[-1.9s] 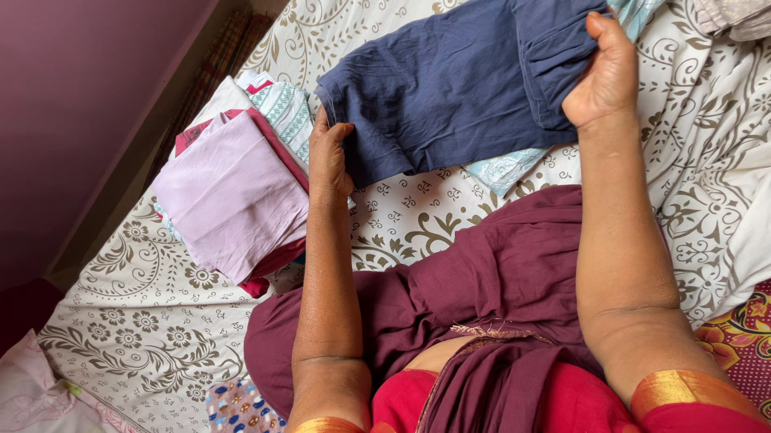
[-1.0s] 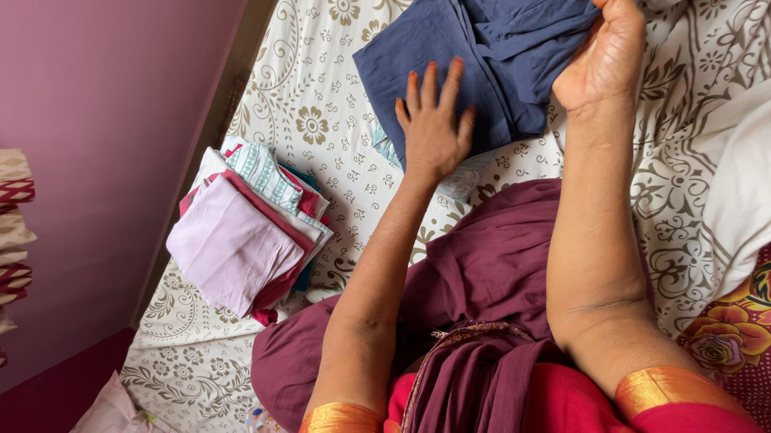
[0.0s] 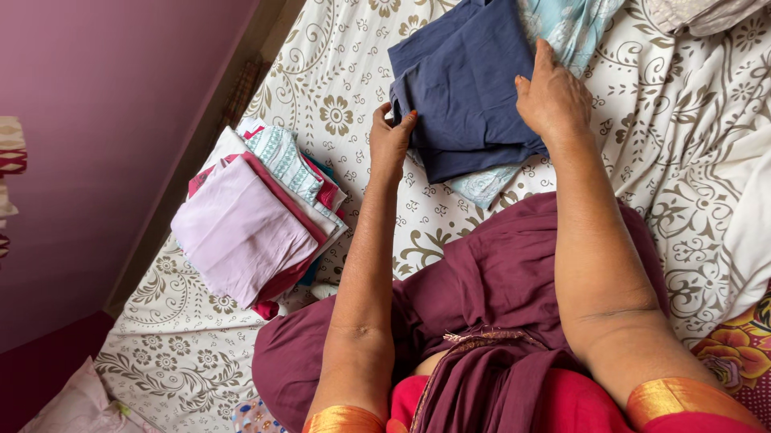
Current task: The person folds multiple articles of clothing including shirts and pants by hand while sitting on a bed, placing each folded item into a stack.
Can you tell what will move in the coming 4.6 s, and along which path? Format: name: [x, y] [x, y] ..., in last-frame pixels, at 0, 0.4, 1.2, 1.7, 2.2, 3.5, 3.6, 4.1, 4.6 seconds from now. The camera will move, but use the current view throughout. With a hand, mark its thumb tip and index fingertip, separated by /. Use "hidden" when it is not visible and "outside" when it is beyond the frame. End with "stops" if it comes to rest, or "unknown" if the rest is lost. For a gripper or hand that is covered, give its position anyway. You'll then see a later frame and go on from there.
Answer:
navy blue shirt: [467, 94] [467, 96] [429, 92] [425, 95] [429, 86] [442, 98] [441, 97] [435, 97] [442, 100]
left hand: [413, 114]/[388, 102] [419, 125]/[396, 99] [427, 123]/[410, 91] [428, 118]/[408, 85] [424, 119]/[405, 86] [425, 52]/[398, 27] [429, 60]/[397, 33] [425, 126]/[400, 95] [390, 142]/[382, 131]
right hand: [519, 79]/[548, 37] [499, 94]/[518, 61] [426, 107]/[417, 80] [419, 62]/[411, 33] [443, 138]/[439, 97] [465, 163]/[456, 125] [464, 161]/[456, 124] [463, 159]/[454, 122] [470, 155]/[462, 121]

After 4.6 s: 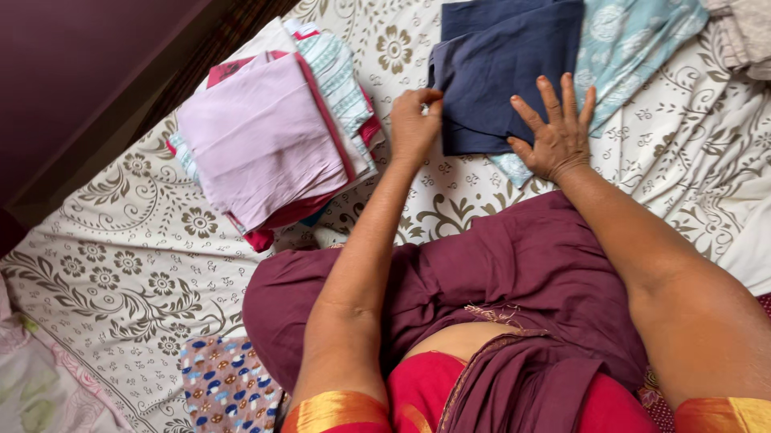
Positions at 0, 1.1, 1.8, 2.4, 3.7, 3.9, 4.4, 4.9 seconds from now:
navy blue shirt: [506, 72] [507, 74] [507, 78] [502, 82] [504, 85] [503, 87] stops
left hand: [438, 101]/[430, 86] [463, 84]/[433, 52] [444, 89]/[416, 42] [435, 98]/[434, 83] [429, 119]/[433, 52] [427, 117]/[432, 52] [424, 110]/[430, 76] [428, 115]/[424, 121]

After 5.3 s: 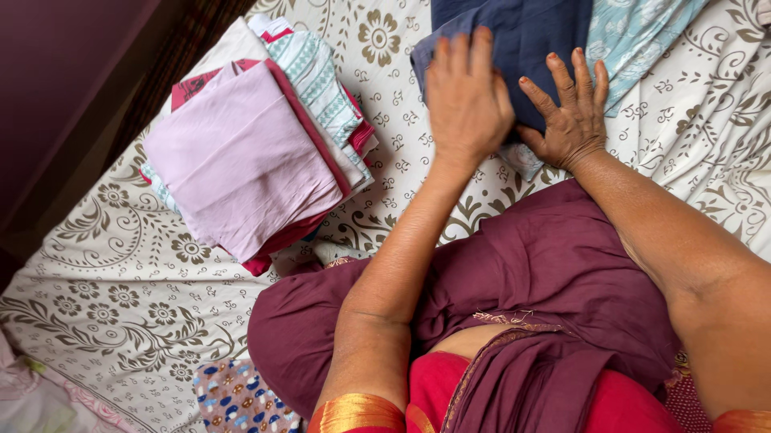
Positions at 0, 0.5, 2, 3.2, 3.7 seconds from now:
navy blue shirt: [520, 51] [496, 50] stops
left hand: [488, 80]/[470, 38] [486, 71]/[462, 25] [494, 76]/[486, 28] [490, 15]/outside [486, 53]/[460, 0]
right hand: [517, 130]/[523, 85] [502, 132]/[505, 82] [516, 3]/outside [512, 88]/[524, 41] [514, 82]/[526, 36]

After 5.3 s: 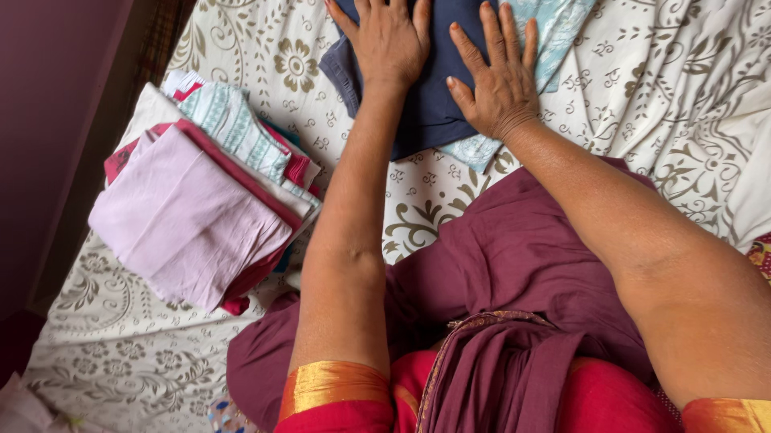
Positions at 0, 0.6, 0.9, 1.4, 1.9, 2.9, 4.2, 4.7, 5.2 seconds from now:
navy blue shirt: [436, 70] [429, 70] [423, 70] [420, 63] [438, 52] outside [769, 61] stops
light blue floral garment: [548, 36] [548, 36] [548, 36] [548, 36] [548, 36] [548, 36] [413, 51] [409, 61] [396, 53]
left hand: outside [426, 162]/[410, 122] [400, 125]/[366, 118] [396, 126]/[390, 111] [387, 113]/[368, 88] [437, 126]/[422, 90] [390, 115]/[361, 74] [392, 117]/[366, 76] [392, 117]/[367, 78]
right hand: [450, 78]/[455, 25] [462, 81]/[472, 27] [469, 82]/[489, 23] [461, 58]/[486, 7] [464, 56]/outside outside [385, 82]/[374, 36] outside [389, 58]/[396, 11]

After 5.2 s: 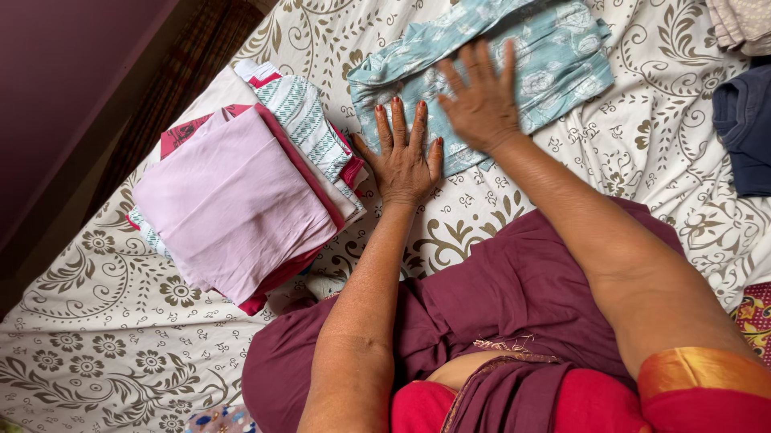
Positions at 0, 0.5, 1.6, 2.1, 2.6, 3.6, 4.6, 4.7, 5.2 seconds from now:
light blue floral garment: [479, 78] [485, 84] [497, 87] [503, 88] [500, 83] [582, 75] [608, 70] stops
left hand: [438, 139]/[420, 104] [437, 141]/[421, 104] [407, 89]/[347, 72] [397, 106]/[343, 93] [397, 106]/[342, 93] [388, 68]/[390, 36] [399, 107]/[407, 89] [388, 106]/[396, 85] [376, 94]/[381, 86]
right hand: [443, 90]/[450, 53] [500, 38]/[518, 17] [478, 83]/[486, 41] [440, 114]/[430, 70] [468, 27]/outside [470, 120]/[472, 88] [522, 50]/[522, 47] [535, 45]/[535, 36] [532, 48]/[524, 21]

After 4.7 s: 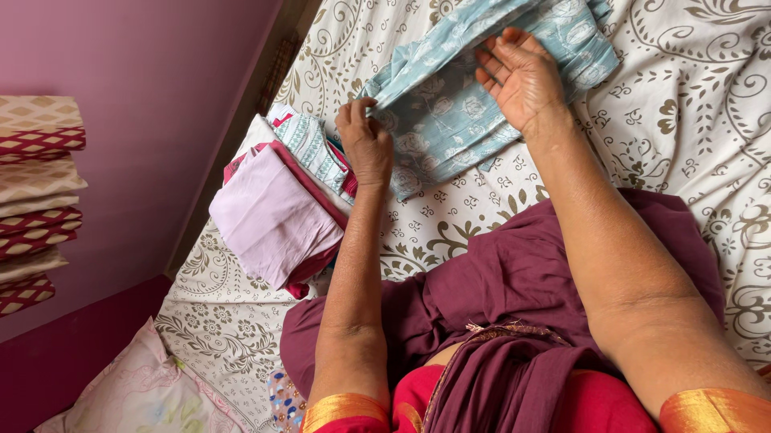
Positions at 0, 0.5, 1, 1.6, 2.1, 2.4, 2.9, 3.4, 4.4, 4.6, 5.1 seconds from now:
light blue floral garment: [479, 87] [478, 88] [477, 90] [476, 84] [473, 86] [478, 89] [461, 87] [461, 89] [462, 90] [463, 89] [468, 85]
left hand: [370, 122]/[373, 104] [360, 113]/[364, 105] [416, 110]/[413, 88] [433, 113]/[442, 108] [361, 104]/[371, 96] [368, 106]/[356, 89] [422, 125]/[398, 99] [419, 114]/[392, 80] [409, 105]/[381, 73] stops
right hand: [501, 43]/[506, 32] [493, 48]/[487, 21] [490, 50]/[498, 34] [492, 46]/[488, 40] [476, 65]/[488, 63] [480, 60]/[484, 23] [428, 103]/[408, 72] [428, 102]/[412, 70] [442, 59]/[453, 12] unknown

